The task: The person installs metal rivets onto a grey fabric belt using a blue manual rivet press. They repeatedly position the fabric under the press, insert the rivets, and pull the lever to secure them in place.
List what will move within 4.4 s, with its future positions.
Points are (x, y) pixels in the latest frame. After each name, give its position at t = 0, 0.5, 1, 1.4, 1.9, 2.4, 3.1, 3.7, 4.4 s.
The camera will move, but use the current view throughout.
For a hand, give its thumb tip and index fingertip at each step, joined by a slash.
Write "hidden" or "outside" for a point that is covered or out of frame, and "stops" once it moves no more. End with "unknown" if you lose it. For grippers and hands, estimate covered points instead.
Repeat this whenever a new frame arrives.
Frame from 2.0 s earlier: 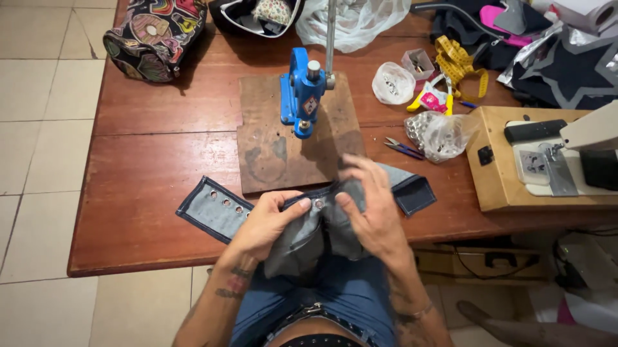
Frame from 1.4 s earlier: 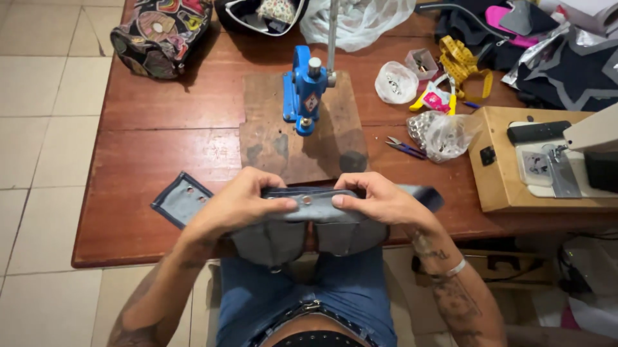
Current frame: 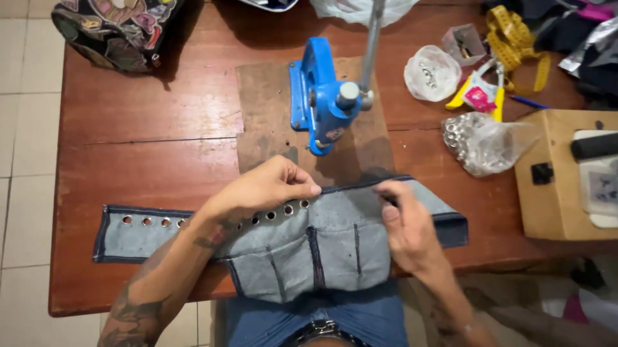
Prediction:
purple-handled thread snips: (388, 198) (373, 181) (394, 166) (366, 223) (358, 221) (355, 223) (344, 217) (336, 213) (343, 210)
left hand: (314, 195)/(314, 205) (307, 206)/(316, 203) (311, 203)/(320, 196) (312, 196)/(324, 190) (323, 203)/(328, 188) (322, 203)/(320, 187) (322, 203)/(315, 187) (323, 203)/(311, 188) (322, 204)/(317, 183)
right hand: (393, 200)/(386, 188) (367, 185)/(367, 169) (388, 174)/(389, 152) (356, 234)/(363, 212) (350, 228)/(362, 214) (343, 228)/(359, 217) (334, 223)/(346, 218) (329, 220)/(350, 231) (335, 217)/(344, 209)

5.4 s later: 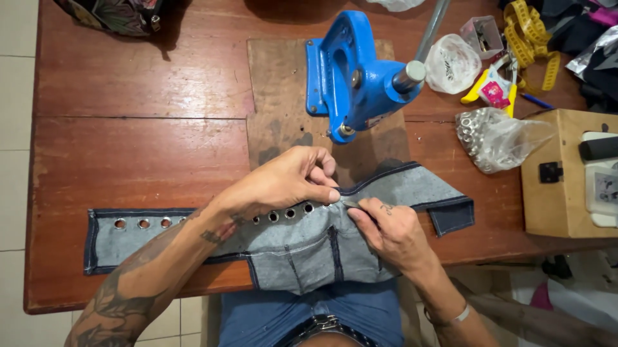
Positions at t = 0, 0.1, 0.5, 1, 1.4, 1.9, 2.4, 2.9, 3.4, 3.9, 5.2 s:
grey denim belt with pockets: (326, 229) (328, 229) (327, 230) (326, 229) (326, 226) (339, 232) (345, 246) (319, 242) (318, 254) (315, 254) (312, 245)
purple-handled thread snips: (353, 204) (355, 204) (359, 205) (355, 203) (437, 180) (461, 149) stops
left hand: (338, 201)/(333, 179) (338, 202)/(333, 178) (336, 198)/(332, 177) (334, 193)/(330, 177) (334, 192)/(330, 173) (346, 213)/(346, 182) (358, 221)/(341, 185) (302, 220)/(292, 192) (302, 218)/(294, 206) (294, 221)/(290, 216) (262, 218)/(255, 210)
right hand: (352, 212)/(356, 210) (352, 213)/(357, 210) (351, 212)/(358, 206) (351, 211)/(356, 206) (421, 174)/(426, 169) (367, 193)/(367, 173) (363, 200)/(357, 206) (507, 174)/(498, 162) (501, 152)/(504, 143) (367, 150)/(389, 129) (334, 219)/(324, 179)

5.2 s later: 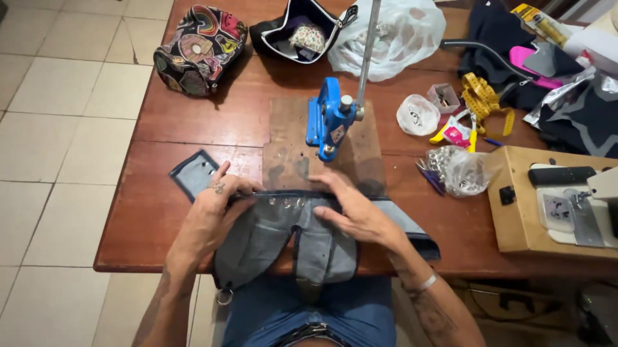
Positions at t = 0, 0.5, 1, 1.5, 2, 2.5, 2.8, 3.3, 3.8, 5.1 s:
grey denim belt with pockets: (295, 227) (307, 210) (312, 186) (309, 189) (311, 186) (314, 186) (315, 190) (317, 186) (315, 186) (311, 187)
left hand: (259, 199)/(255, 191) (308, 183)/(309, 162) (323, 148)/(319, 151) (317, 145)/(314, 148) (318, 144)/(325, 127) (324, 152)/(326, 137) stops
right hand: (313, 211)/(308, 182) (328, 178)/(325, 173) (326, 142)/(325, 146) (319, 140)/(327, 146) (324, 142)/(328, 145) (327, 144)/(334, 154) (329, 146)/(332, 148) (398, 109)/(396, 106) (414, 121)/(411, 114) (329, 145)/(335, 143)

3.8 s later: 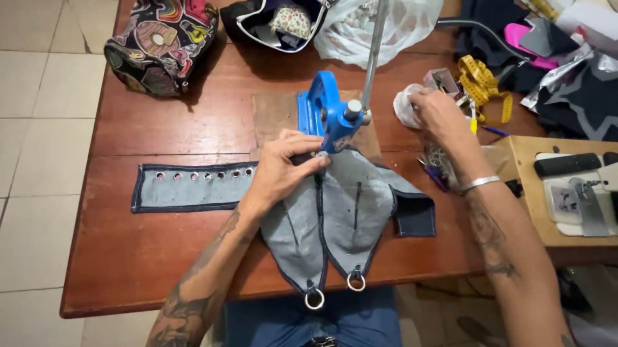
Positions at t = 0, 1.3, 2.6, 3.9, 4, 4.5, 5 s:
right hand: (414, 112)/(411, 103) (332, 151)/(339, 149) (329, 159)/(327, 143) (327, 160)/(330, 146) (330, 161)/(332, 148) (334, 157)/(330, 147) (332, 157)/(331, 143)

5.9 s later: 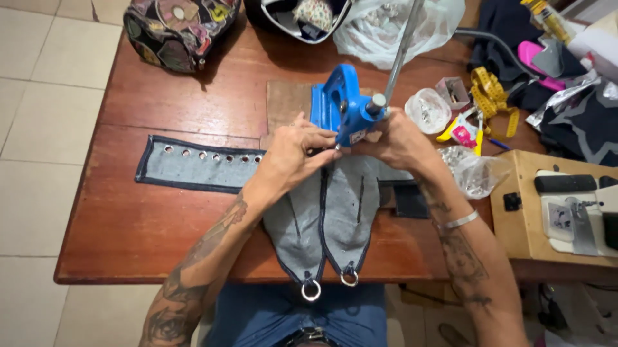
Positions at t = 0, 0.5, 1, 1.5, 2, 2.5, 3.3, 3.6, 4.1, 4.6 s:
metal lever of the blue rivet press: (403, 50) (403, 50) (436, 43) (411, 157) (449, 55) (415, 50) stops
right hand: (347, 154)/(347, 140) (351, 146)/(348, 134) outside (524, 245)/(473, 274) outside (461, 89)/(475, 62) (343, 152)/(348, 147) stops

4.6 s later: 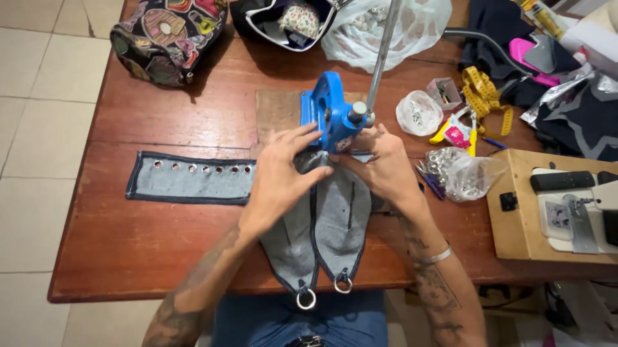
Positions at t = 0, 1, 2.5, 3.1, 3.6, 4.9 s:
metal lever of the blue rivet press: (384, 53) (384, 53) (384, 53) (379, 53) hidden (369, 199)
left hand: (327, 171)/(323, 135) (327, 162)/(327, 147) (324, 157)/(328, 150) (328, 157)/(327, 146) (324, 159)/(326, 148) (321, 169)/(320, 148)
right hand: (328, 160)/(335, 150) (331, 159)/(333, 150) (329, 156)/(333, 151) (440, 24)/(444, 5) (539, 72)/(476, 140) (381, 264)/(400, 266)

